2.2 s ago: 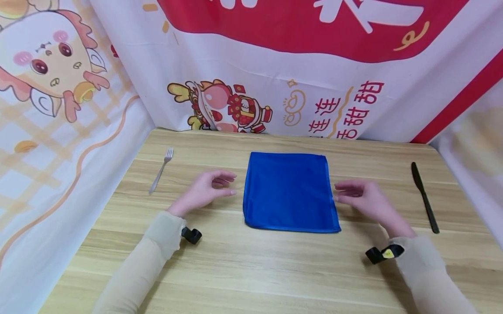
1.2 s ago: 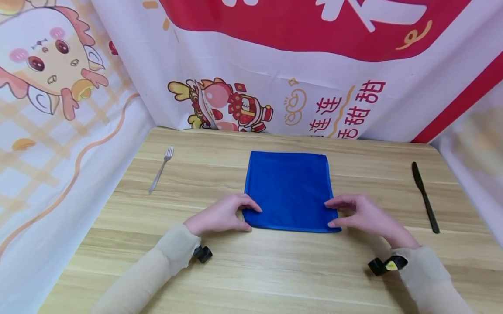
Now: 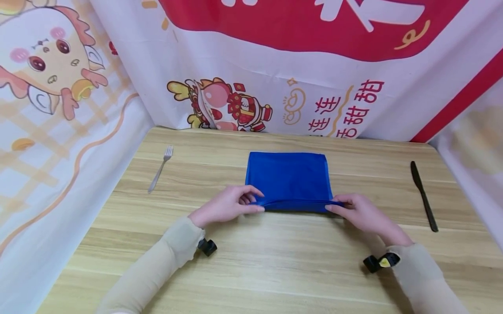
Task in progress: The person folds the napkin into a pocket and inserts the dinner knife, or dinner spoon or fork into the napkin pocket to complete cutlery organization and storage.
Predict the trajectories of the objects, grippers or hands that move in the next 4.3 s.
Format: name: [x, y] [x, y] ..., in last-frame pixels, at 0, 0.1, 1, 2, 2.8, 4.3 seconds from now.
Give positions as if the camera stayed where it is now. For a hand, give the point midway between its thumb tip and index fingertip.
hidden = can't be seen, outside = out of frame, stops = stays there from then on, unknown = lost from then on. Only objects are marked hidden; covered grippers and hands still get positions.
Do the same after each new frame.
left hand: [258, 202] [257, 207] [250, 194] [244, 185] [245, 172] [252, 168]
right hand: [323, 209] [324, 208] [326, 208] [317, 196] [323, 184] [311, 169]

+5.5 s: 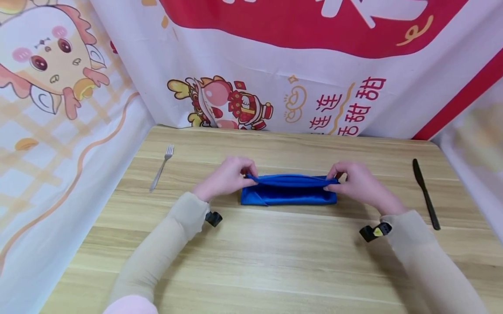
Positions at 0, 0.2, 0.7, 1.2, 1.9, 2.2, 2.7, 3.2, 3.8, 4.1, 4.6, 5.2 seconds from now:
left hand: [254, 181] [253, 190] [253, 198] [251, 197] [250, 196] [251, 194] [253, 187] [256, 179] [253, 189] [254, 190] [251, 192] [249, 192]
right hand: [322, 185] [322, 191] [324, 198] [323, 202] [321, 199] [296, 192] [263, 194] [265, 187] [270, 181] stops

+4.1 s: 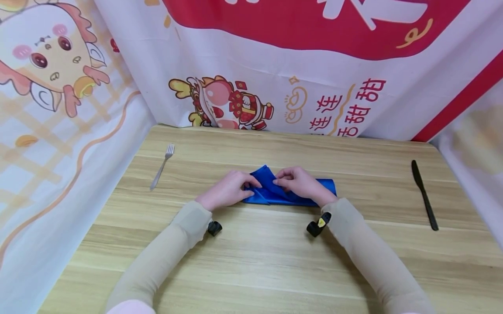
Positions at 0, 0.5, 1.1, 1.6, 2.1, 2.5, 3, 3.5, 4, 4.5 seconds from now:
left hand: [254, 189] [251, 192] [250, 192] [250, 194] [250, 194] [251, 194] [248, 182] [246, 176] [248, 181] [257, 186]
right hand: [270, 181] [270, 181] [268, 182] [264, 191] [263, 191] [263, 191] [262, 192] [264, 191] [266, 193] [279, 193]

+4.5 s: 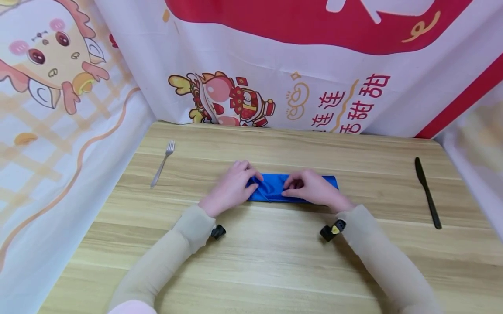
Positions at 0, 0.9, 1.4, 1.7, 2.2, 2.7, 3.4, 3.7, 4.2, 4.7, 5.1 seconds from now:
left hand: [257, 184] [259, 197] [252, 196] [252, 194] [254, 184] [255, 165] [249, 176] [250, 181] [251, 180] [257, 196] [262, 213]
right hand: [280, 191] [321, 205] [323, 205] [323, 205] [323, 204] [329, 184] [320, 185] [321, 186] [319, 185] [315, 194] [308, 193]

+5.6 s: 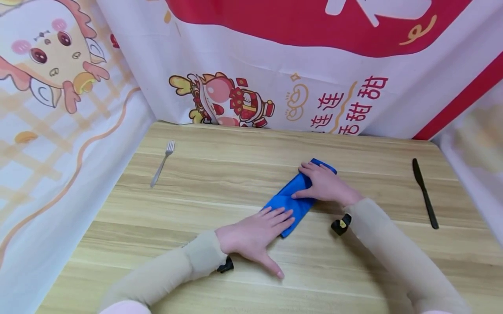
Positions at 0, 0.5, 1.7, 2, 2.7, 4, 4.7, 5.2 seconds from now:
blue cloth napkin: [296, 197] [300, 196] [293, 194] [293, 189] stops
silver fork: [163, 163] [163, 163] [163, 163] [163, 163] [163, 163] [164, 163] [167, 165] [176, 158]
left hand: [284, 243] [282, 239] [298, 241] [298, 234] [224, 163] [162, 162] [164, 169] [174, 164]
right hand: [293, 181] [315, 181] [291, 167] [295, 162] [276, 218] unknown

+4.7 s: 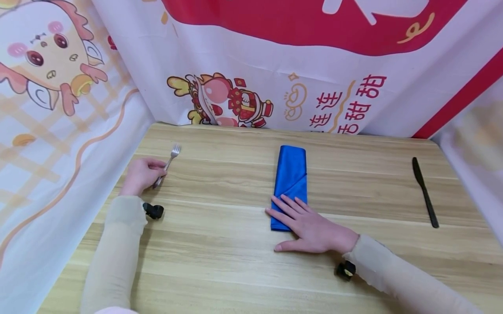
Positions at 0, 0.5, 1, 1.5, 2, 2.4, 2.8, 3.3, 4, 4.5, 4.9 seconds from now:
silver fork: [167, 166] [175, 159] [193, 155] [214, 161] [235, 164] [246, 165] [261, 169] [275, 172] [295, 183] [325, 158] [323, 156]
left hand: [163, 170] [173, 165] [190, 162] [211, 166] [231, 172] [241, 173] [256, 177] [270, 181] [289, 191] [297, 210] [298, 227]

